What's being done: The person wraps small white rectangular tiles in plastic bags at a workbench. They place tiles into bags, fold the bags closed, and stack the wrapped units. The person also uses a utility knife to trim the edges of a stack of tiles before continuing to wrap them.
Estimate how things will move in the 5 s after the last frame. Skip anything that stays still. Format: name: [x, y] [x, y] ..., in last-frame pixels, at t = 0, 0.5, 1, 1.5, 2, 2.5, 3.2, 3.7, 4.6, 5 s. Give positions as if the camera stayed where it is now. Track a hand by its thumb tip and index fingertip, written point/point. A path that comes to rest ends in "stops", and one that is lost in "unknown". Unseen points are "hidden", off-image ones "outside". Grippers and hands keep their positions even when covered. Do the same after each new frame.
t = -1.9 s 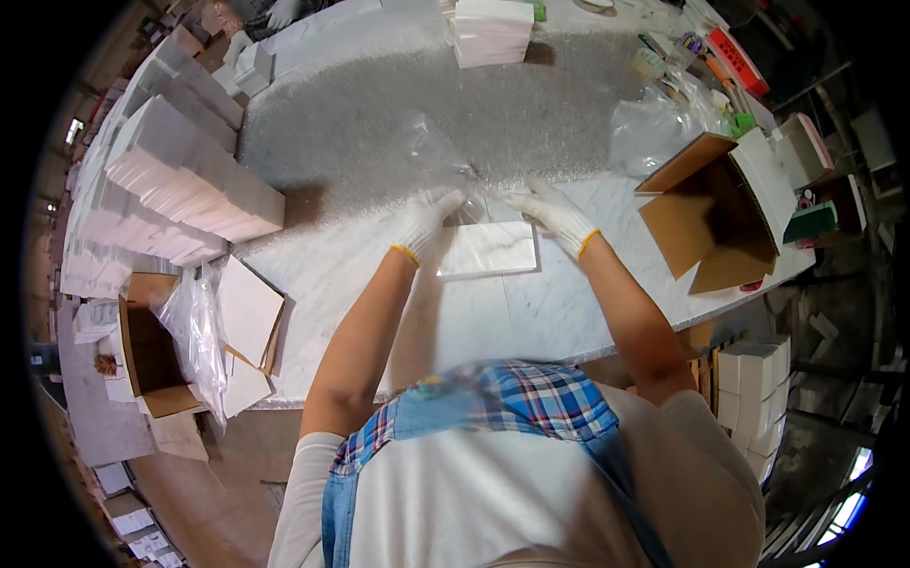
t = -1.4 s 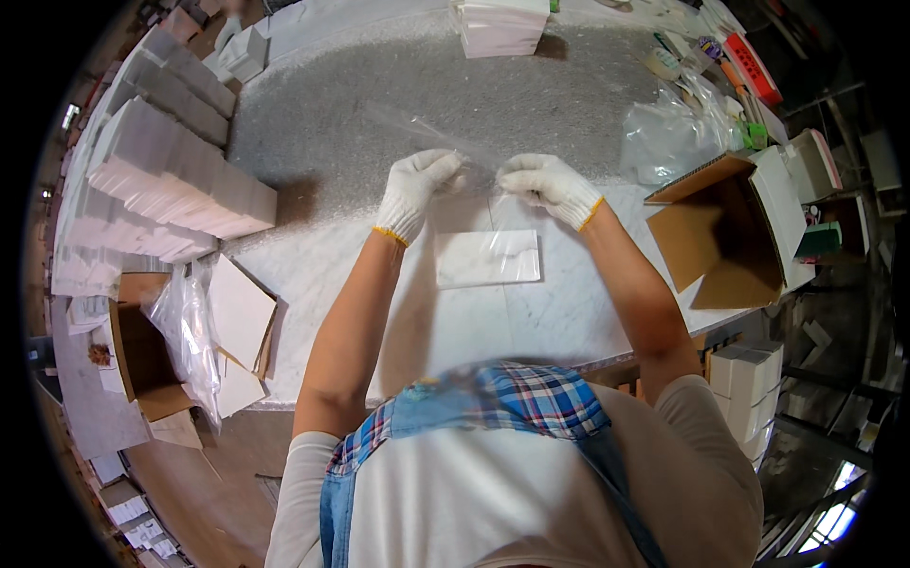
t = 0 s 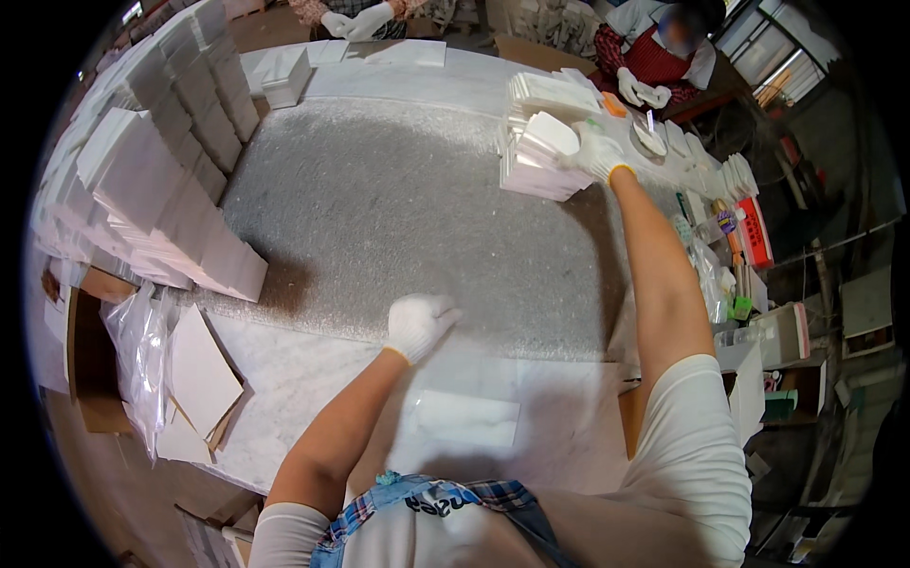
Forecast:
clear plastic wrapping sheet: [472, 369] [471, 367] [469, 363] [459, 351] [470, 346] [497, 280] [470, 490] [463, 444] [462, 447] [465, 457]
white rectangular tile: [553, 135] [549, 134] [521, 260] [459, 420] [470, 421] stops
white rectangular tile: hidden hidden hidden hidden [559, 150] [559, 150] [559, 150] [559, 150] [552, 142] [545, 137]
left hand: [459, 316]/[451, 315] [458, 307]/[448, 313] [458, 307]/[450, 312] [463, 306]/[454, 305] [465, 304]/[455, 303] [473, 283]/[473, 276] [431, 518]/[442, 516] [444, 499]/[464, 485] [452, 465]/[468, 458] [456, 468]/[465, 460]
right hand: [560, 164]/[574, 126] [553, 166]/[568, 119] [534, 291]/[556, 217] [479, 435]/[474, 391] [479, 414]/[501, 353] [526, 266]/[522, 255] [510, 528]/[501, 524] [481, 497]/[481, 492] [566, 173]/[583, 128] [550, 173]/[564, 130]

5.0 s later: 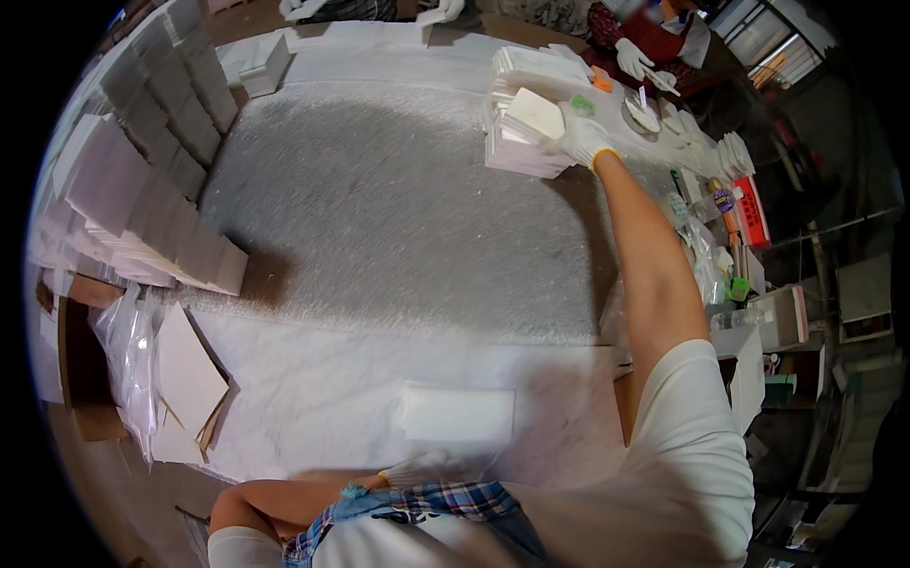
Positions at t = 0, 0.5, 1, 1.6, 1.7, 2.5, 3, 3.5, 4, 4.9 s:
clear plastic wrapping sheet: [458, 446] [470, 435] [472, 437] [469, 466] [470, 490] [469, 358] [485, 366] [467, 370] [459, 361] [482, 350]
white rectangular tile: [537, 114] [490, 267] [456, 401] [466, 410] [466, 410] [466, 410] [466, 410] [466, 410] [466, 410] hidden
white tile with grey veins: hidden hidden hidden hidden hidden [547, 130] [547, 130] [539, 128] [495, 312] [475, 385]
left hand: [448, 458]/[458, 449] [452, 455]/[463, 448] [449, 474]/[474, 466] [452, 505]/[472, 484] [448, 524]/[463, 504] [445, 311]/[443, 311] [449, 330]/[451, 337] [450, 336]/[451, 341] [451, 322]/[449, 330] [457, 306]/[460, 306]
right hand: [542, 151]/[558, 108] [499, 310]/[524, 236] [475, 431]/[482, 368] [480, 500]/[473, 474] [493, 509]/[485, 495] [502, 324]/[503, 310] [550, 223]/[561, 208] [549, 154]/[560, 115] [503, 370]/[528, 283] [512, 375]/[566, 328]

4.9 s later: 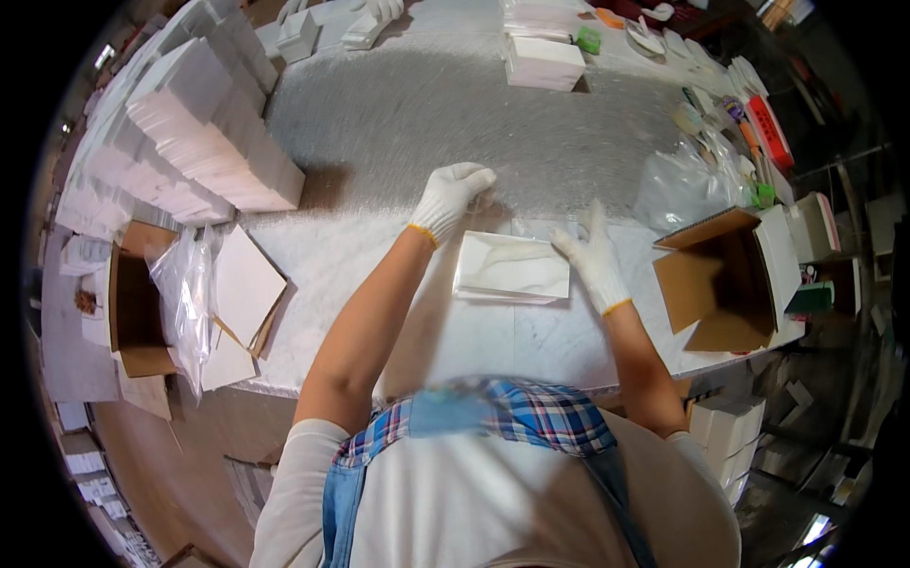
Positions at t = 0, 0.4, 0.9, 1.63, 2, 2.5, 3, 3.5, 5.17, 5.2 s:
stack of white marble tiles: [512, 271] [512, 271] [512, 271] [512, 271] [512, 271] [512, 271] [529, 271] [500, 269] [511, 324] [513, 322]
clear plastic wrapping sheet: [519, 216] [517, 230] [512, 281] [533, 280] [537, 270] [541, 272] [541, 271] [505, 268] [514, 311] [516, 309]
left hand: [491, 176]/[494, 180] [492, 218]/[497, 218] [483, 317]/[483, 300] [496, 304]/[524, 245] [501, 277]/[519, 239] [504, 298]/[532, 247] [521, 287]/[523, 234] [490, 256]/[473, 250] [508, 316]/[491, 273] [513, 316]/[493, 274]
right hand: [549, 240]/[593, 199] [544, 228]/[547, 185] [556, 300]/[551, 292] [555, 314]/[545, 301] [559, 304]/[550, 293] [564, 309]/[568, 292] [577, 271]/[578, 252] [535, 263]/[535, 245] [526, 361]/[560, 278] [527, 360]/[560, 276]

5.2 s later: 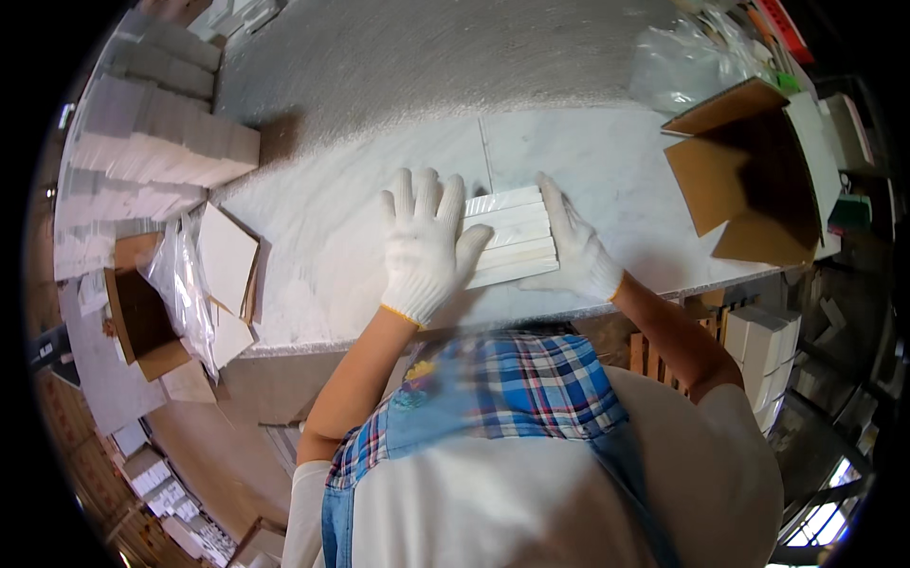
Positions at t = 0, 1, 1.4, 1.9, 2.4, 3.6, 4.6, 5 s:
stack of white marble tiles: [499, 236] [377, 276] [393, 270] [389, 267] [403, 257] [382, 243] hidden hidden
left hand: [489, 230]/[459, 183] [434, 328]/[383, 249] [447, 330]/[336, 243] [347, 262]/[386, 225] [383, 274]/[416, 230] [398, 291]/[403, 266] unknown
right hand: [522, 278]/[547, 175] [401, 284]/[402, 181] [421, 208]/[409, 189] [436, 265]/[437, 205] [411, 322]/[434, 229] [567, 283]/[569, 260] [748, 206]/[764, 199] [746, 231]/[754, 230]

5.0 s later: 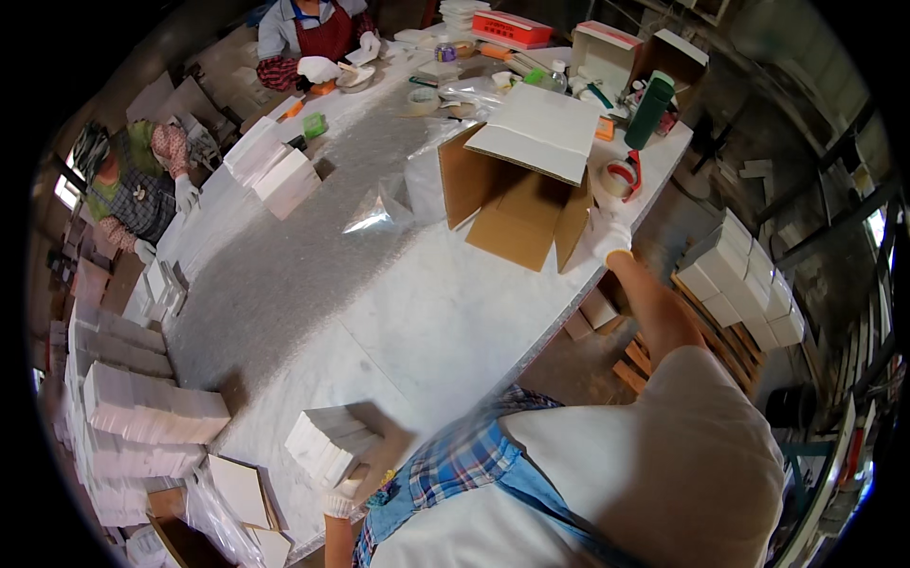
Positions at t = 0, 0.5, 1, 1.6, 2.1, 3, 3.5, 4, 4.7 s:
stack of white marble tiles: hidden hidden [336, 435] [322, 447] [355, 420] [338, 437] [353, 428] [336, 440] [348, 428]
utility knife blade: [594, 206] [594, 239] [576, 287] [256, 508] [243, 508] [244, 500] [244, 499] [251, 497] [251, 493]
right hand: [584, 221]/[593, 213] [603, 250]/[608, 246] [589, 273]/[587, 265] [331, 443]/[319, 433] [323, 447]/[310, 439] [325, 449]/[306, 444] [327, 447]/[307, 443] [329, 441]/[309, 441] [329, 439]/[310, 429]

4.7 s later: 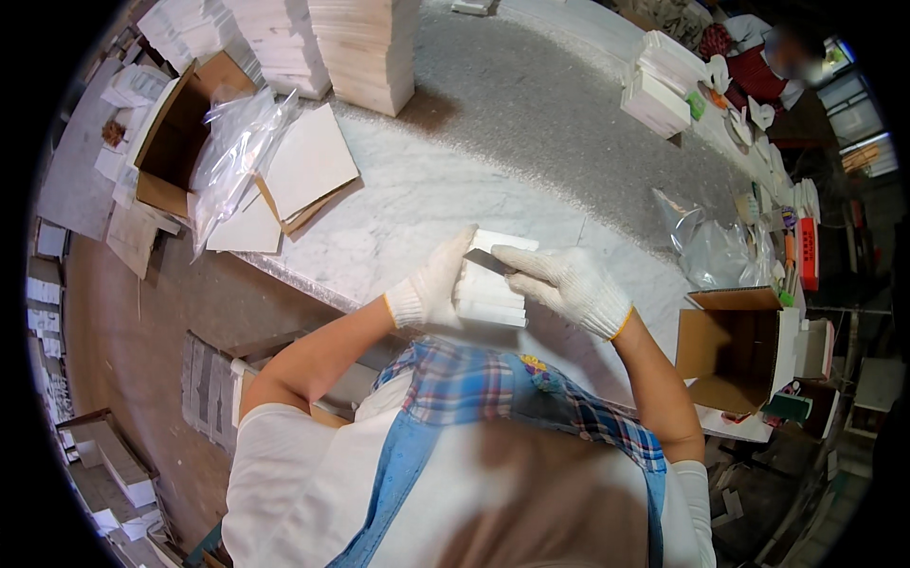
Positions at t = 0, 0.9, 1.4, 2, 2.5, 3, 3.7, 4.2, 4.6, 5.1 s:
stack of white marble tiles: [495, 280] [494, 281] [495, 279] [488, 278] [469, 271] [473, 270] [484, 274] [491, 275] [459, 256] [436, 252]
utility knife blade: [489, 263] [485, 265] [559, 313] [648, 418] [695, 421] [712, 415] [712, 415] [712, 415] [712, 415] hidden
open white cardboard box: [735, 349] [735, 349] [735, 349] [735, 349] [735, 349] [735, 349] [735, 349] [735, 349] [735, 349] [752, 363]
left hand: [469, 224]/[513, 249] [472, 244]/[504, 252] [469, 226]/[519, 255] [467, 227]/[512, 252] [453, 288]/[470, 264] [460, 281]/[477, 261] [471, 308]/[492, 266] [460, 316]/[483, 267] [436, 306]/[463, 283] [415, 300]/[435, 279]
right hand: [514, 284]/[504, 252] [513, 285]/[492, 256] [582, 322]/[559, 298] [655, 433]/[649, 436] [689, 429]/[687, 428] [670, 409]/[675, 403] [480, 329]/[538, 236] [479, 327]/[537, 235] [589, 337]/[598, 324] [714, 419]/[713, 419]

